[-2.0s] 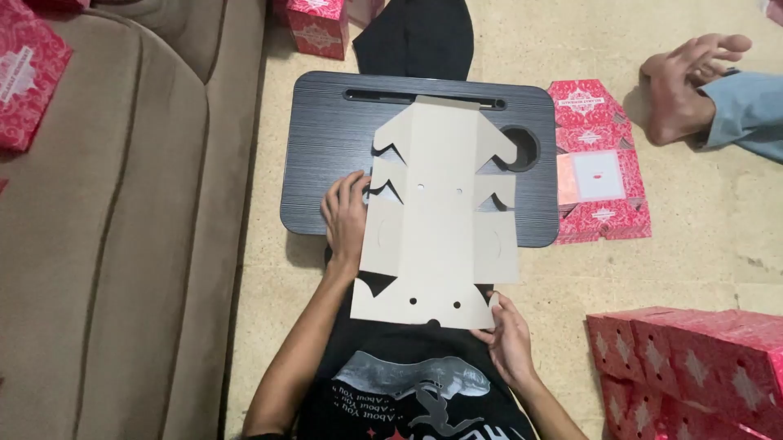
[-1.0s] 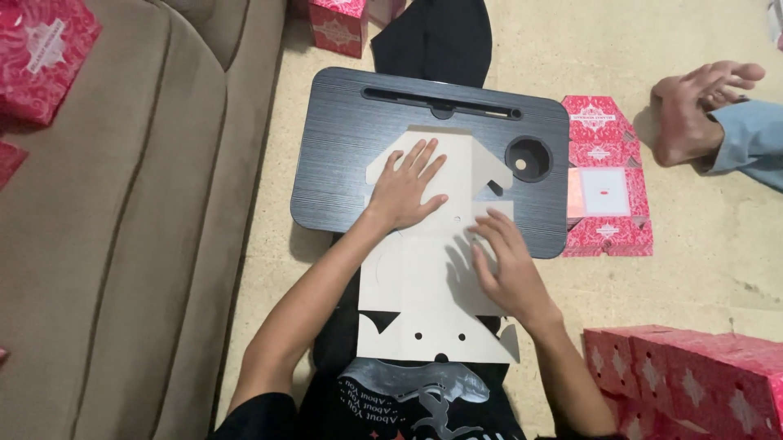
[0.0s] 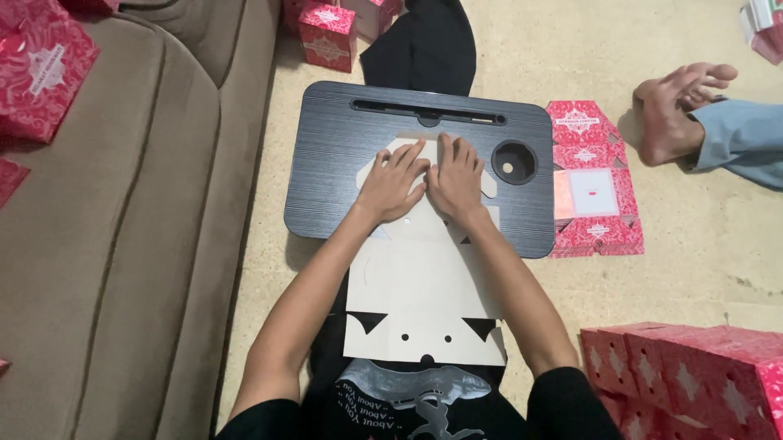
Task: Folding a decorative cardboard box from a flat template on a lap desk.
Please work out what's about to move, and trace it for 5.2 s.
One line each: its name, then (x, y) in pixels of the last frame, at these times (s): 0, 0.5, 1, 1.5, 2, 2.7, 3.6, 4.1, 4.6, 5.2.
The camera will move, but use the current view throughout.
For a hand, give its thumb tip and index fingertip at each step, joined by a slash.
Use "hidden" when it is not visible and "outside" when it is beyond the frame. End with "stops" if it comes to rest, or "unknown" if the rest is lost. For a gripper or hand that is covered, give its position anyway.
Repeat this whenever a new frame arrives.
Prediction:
left hand: (426, 185)/(427, 168) (425, 182)/(429, 165) (421, 180)/(426, 148) (413, 175)/(413, 142) (404, 172)/(404, 141) (423, 185)/(431, 161) (431, 172)/(453, 155) (433, 177)/(455, 160) (444, 167)/(454, 154) (444, 171)/(453, 156)
right hand: (434, 168)/(441, 135) (432, 168)/(437, 139) (430, 167)/(425, 148) (430, 153)/(430, 140) (453, 154)/(453, 151) (493, 155)/(482, 153) (457, 157)/(453, 152) (459, 145)/(483, 116) (457, 186)/(482, 132) (459, 141)/(482, 107)

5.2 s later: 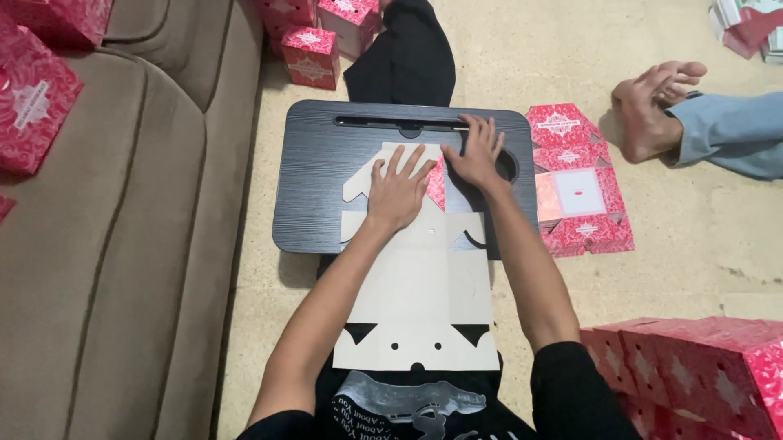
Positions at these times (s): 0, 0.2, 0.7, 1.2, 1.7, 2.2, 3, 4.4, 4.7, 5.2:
left hand: (427, 178)/(436, 163) (426, 178)/(435, 162) (427, 175)/(435, 160) (395, 152)/(399, 126) (415, 184)/(423, 152) (365, 164)/(368, 173) (390, 163)/(391, 156) (393, 173)/(377, 125) (396, 163)/(381, 124) (398, 206)/(388, 135)
right hand: (442, 148)/(461, 115) (441, 151)/(465, 111) (437, 196)/(457, 145) (400, 238)/(394, 236) (410, 194)/(420, 169) (410, 192)/(420, 167) (422, 203)/(409, 182) (422, 201)/(411, 180) stops

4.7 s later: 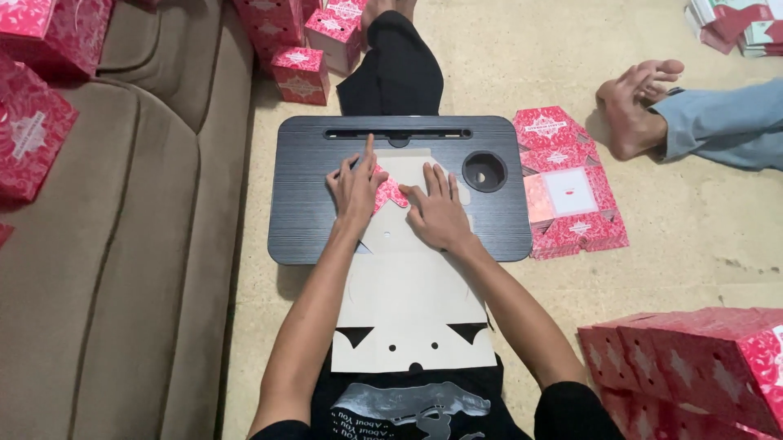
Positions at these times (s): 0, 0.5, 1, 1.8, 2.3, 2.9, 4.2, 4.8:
pink and white cardboard box template: (409, 254) (409, 253) (411, 254) (409, 254) (409, 254) (417, 239) (409, 244) (409, 243)
left hand: (387, 174)/(370, 137) (390, 216)/(377, 148) (394, 210)/(374, 153) (396, 213)/(379, 153) (390, 201)/(375, 152) (355, 186)/(357, 182) (416, 233)/(419, 219) (410, 231)/(421, 213)
right hand: (411, 208)/(400, 189) (412, 208)/(404, 188) (412, 208)/(403, 189) (412, 208)/(404, 187) (412, 205)/(414, 177) (442, 174)/(438, 165) (381, 175)/(379, 141) (384, 182)/(406, 125)

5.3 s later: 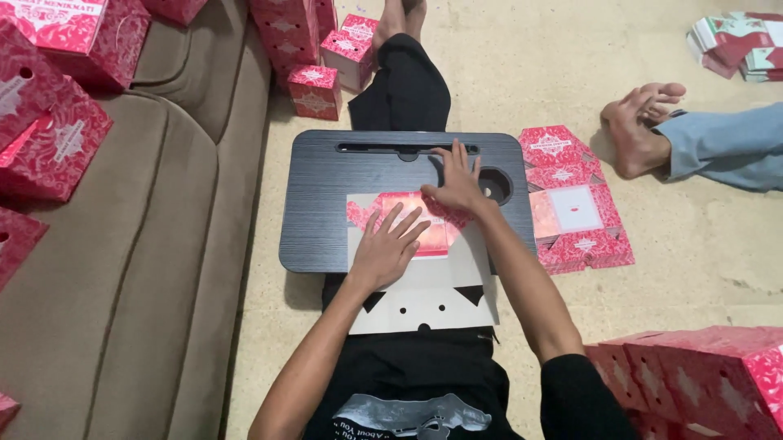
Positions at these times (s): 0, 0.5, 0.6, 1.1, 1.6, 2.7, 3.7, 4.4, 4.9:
pink and white cardboard box template: (417, 257) (417, 257) (418, 258) (418, 258) (416, 258) (419, 259) (416, 235) stops
left hand: (419, 242)/(431, 224) (419, 240)/(429, 225) (417, 241)/(430, 224) (417, 241)/(432, 224) (427, 246)/(414, 207) (434, 253)/(414, 202) (443, 233)/(442, 204) (439, 233)/(443, 220) (426, 218)/(422, 191)
right hand: (416, 187)/(432, 149) (389, 194)/(411, 148) (397, 194)/(415, 151) (415, 195)/(416, 155) (426, 194)/(422, 157) (437, 193)/(432, 160) (450, 252)/(467, 221) (463, 229)/(486, 198) (443, 226)/(447, 199)

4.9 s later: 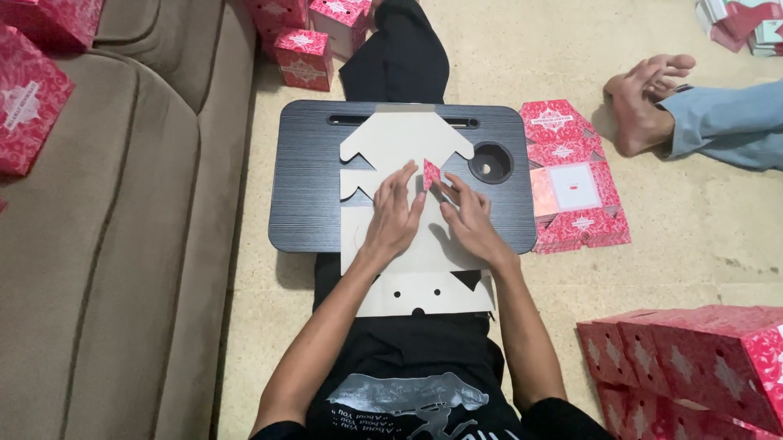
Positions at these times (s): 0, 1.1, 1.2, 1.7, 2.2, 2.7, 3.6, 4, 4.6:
left hand: (422, 194)/(418, 165) (420, 197)/(419, 179) (420, 197)/(419, 179) (420, 198)/(420, 179) (395, 184)/(402, 144) (369, 198)/(334, 175) (390, 182)/(389, 169) (390, 196)/(393, 169) (392, 190)/(395, 167)
right hand: (440, 203)/(444, 174) (435, 197)/(454, 144) (435, 200)/(454, 143) (437, 179)/(463, 133) (424, 240)/(409, 236) (405, 214)/(411, 183) stops

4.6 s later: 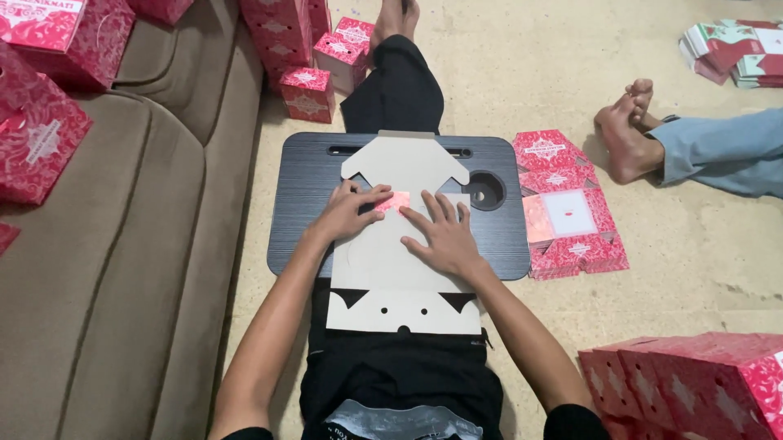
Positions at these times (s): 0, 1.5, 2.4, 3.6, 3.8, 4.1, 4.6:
pink and white cardboard box template: (404, 231) (406, 230) (404, 219) (401, 210) (400, 209) (397, 210) (404, 209)
left hand: (387, 218)/(391, 197) (388, 218)/(382, 178) (390, 230)/(373, 203) (444, 265)/(435, 241) (436, 257)/(434, 235) (436, 255)/(432, 221) (427, 258)/(426, 232)
right hand: (400, 238)/(402, 210) (403, 235)/(411, 197) (412, 211)/(408, 193) (465, 253)/(470, 238) (447, 253)/(448, 234) (435, 260)/(428, 255) (443, 201)/(462, 177)

